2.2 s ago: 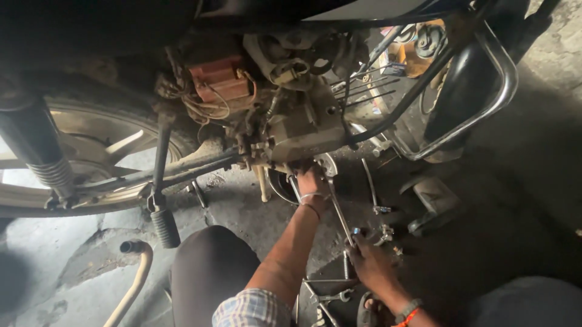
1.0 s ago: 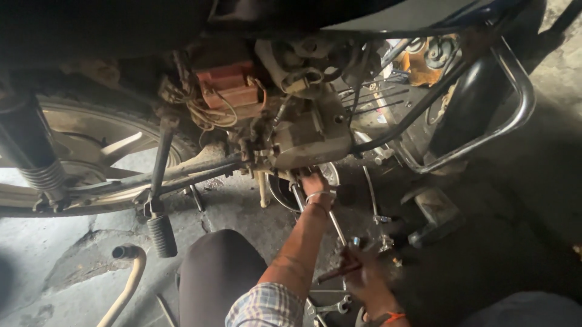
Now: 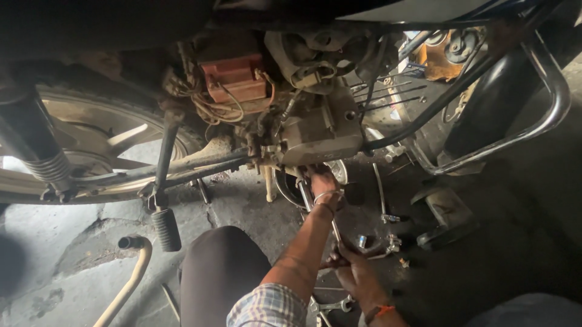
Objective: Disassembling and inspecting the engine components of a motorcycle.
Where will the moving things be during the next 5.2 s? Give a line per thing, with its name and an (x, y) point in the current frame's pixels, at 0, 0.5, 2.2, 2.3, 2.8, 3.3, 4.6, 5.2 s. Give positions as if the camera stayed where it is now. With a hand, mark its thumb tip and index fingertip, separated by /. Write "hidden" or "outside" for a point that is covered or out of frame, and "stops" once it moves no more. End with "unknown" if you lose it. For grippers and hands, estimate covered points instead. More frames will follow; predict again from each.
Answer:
T-handle socket wrench with red handle: (335, 227) (335, 226) (318, 224) (316, 218) (323, 219) (327, 220) stops
left hand: (332, 177)/(330, 183) (333, 172)/(331, 179) (361, 253)/(354, 247) (347, 245)/(345, 245) (331, 238)/(333, 237) (333, 227)/(331, 229) (334, 220)/(333, 221) (330, 213)/(328, 212)
right hand: (340, 245)/(338, 240) (344, 243)/(340, 244) (334, 273)/(330, 249) (331, 282)/(332, 255) (321, 274)/(334, 256) (332, 274)/(332, 269) (324, 283)/(327, 275) (340, 234)/(343, 224)

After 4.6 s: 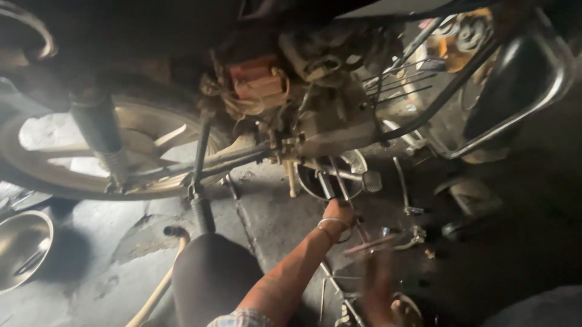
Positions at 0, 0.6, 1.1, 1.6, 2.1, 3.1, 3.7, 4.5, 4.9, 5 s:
T-handle socket wrench with red handle: (352, 211) (350, 215) (349, 208) (345, 208) (343, 213) (344, 216) (346, 215) (325, 236) (320, 230) (320, 227)
left hand: (355, 212)/(354, 214) (351, 208)/(350, 207) (342, 205)/(347, 203) (329, 212)/(322, 214) (304, 214)/(301, 210) (306, 212)/(304, 208) (301, 205)/(298, 207) (299, 185)/(299, 187) (307, 173)/(308, 167) (305, 176)/(306, 168)
right hand: (347, 272)/(350, 266) (361, 217)/(364, 209) (349, 222)/(343, 226) (346, 226)/(341, 223) (344, 234)/(341, 233) (349, 239)/(339, 232) (349, 238)/(345, 232) (370, 240)/(339, 250) (331, 256)/(327, 248) (325, 252)/(321, 244)

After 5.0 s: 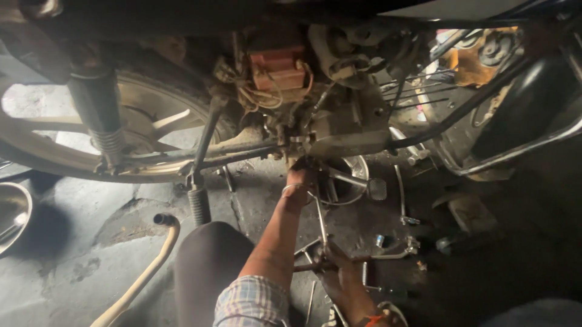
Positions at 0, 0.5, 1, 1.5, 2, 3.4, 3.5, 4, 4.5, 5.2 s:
left hand: (311, 170)/(313, 162) (309, 167)/(309, 158) (311, 179)/(296, 163) (384, 262)/(368, 239) (397, 260)/(370, 246) (319, 218)/(324, 215) (319, 219)/(322, 216) (328, 214)/(324, 213) stops
right hand: (325, 251)/(321, 242) (321, 243)/(319, 240) (321, 240)/(320, 242) (312, 240)/(315, 238) (360, 240)/(357, 232) (311, 313)/(316, 315) (297, 304)/(305, 304) (302, 287)/(307, 282) (327, 259)/(327, 257) (311, 303)/(322, 296)

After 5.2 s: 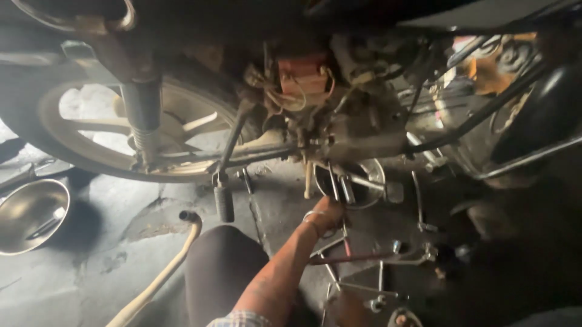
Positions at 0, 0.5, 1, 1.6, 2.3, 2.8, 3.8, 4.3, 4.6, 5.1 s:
T-handle socket wrench with red handle: (342, 219) (336, 217) (338, 212) (334, 220) (337, 218) (334, 219) (331, 225) (325, 209) stops
left hand: (342, 214)/(338, 215) (342, 212)/(338, 211) (342, 207)/(337, 206) (336, 199)/(334, 202) (334, 187)/(331, 193) (333, 185)/(328, 194) (323, 191)/(319, 192) (323, 177)/(323, 174) (346, 200)/(340, 182) (406, 253)/(380, 241)
right hand: (322, 302)/(333, 296) (333, 270)/(334, 270) (328, 284)/(330, 282) (332, 273)/(335, 272) (325, 293)/(336, 289) (321, 280)/(320, 279) (325, 269)/(339, 246) (328, 242)/(319, 245) (321, 241)/(318, 233) (318, 253)/(311, 249)

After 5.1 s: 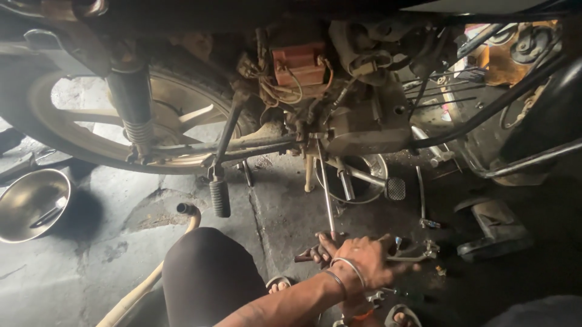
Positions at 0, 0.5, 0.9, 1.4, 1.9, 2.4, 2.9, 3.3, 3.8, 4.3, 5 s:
T-handle socket wrench with red handle: (328, 209) (330, 210) (330, 211) (329, 210) (327, 216) (328, 217) (324, 217) (325, 218) (325, 219) (329, 224) (331, 257)
left hand: (412, 265)/(385, 248) (389, 254)/(371, 239) (342, 233)/(335, 243) (333, 217)/(333, 219) (338, 206)/(335, 210) (332, 215)/(333, 214) (332, 201)/(329, 204) (335, 199)/(330, 207) (333, 198)/(331, 200) (335, 195)/(332, 194) (324, 203)/(313, 196)
right hand: (321, 254)/(315, 249) (350, 227)/(363, 235) (320, 253)/(344, 232) (341, 268)/(357, 250) (300, 300)/(311, 297) (296, 292)/(310, 257) (306, 292)/(318, 295) (300, 292)/(304, 293) (331, 274)/(328, 278) (299, 296)/(312, 296) (326, 279)/(324, 283)

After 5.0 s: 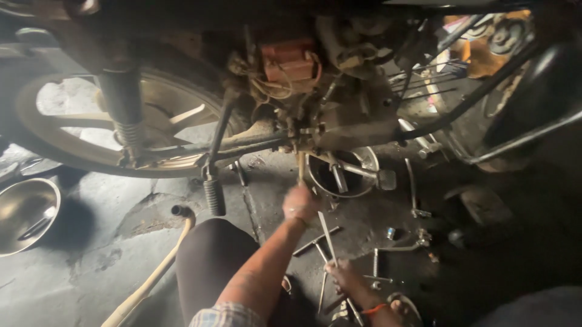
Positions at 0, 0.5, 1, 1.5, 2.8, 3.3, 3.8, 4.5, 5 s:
T-handle socket wrench with red handle: (330, 247) (315, 273) stops
left hand: (320, 195)/(309, 189) (312, 143)/(315, 143) (310, 142)/(311, 140) (311, 144)/(314, 142) (310, 144)/(311, 143) (312, 140)/(312, 141) (308, 137)/(307, 138) (312, 136)/(311, 148) (303, 146)/(307, 145)
right hand: (327, 268)/(325, 272) (336, 195)/(337, 199) (309, 114)/(316, 108) (305, 111)/(313, 105) (307, 116)/(315, 109) (308, 117)/(316, 111) (306, 115)/(315, 110) (355, 130)/(358, 130) (377, 109)/(382, 111)

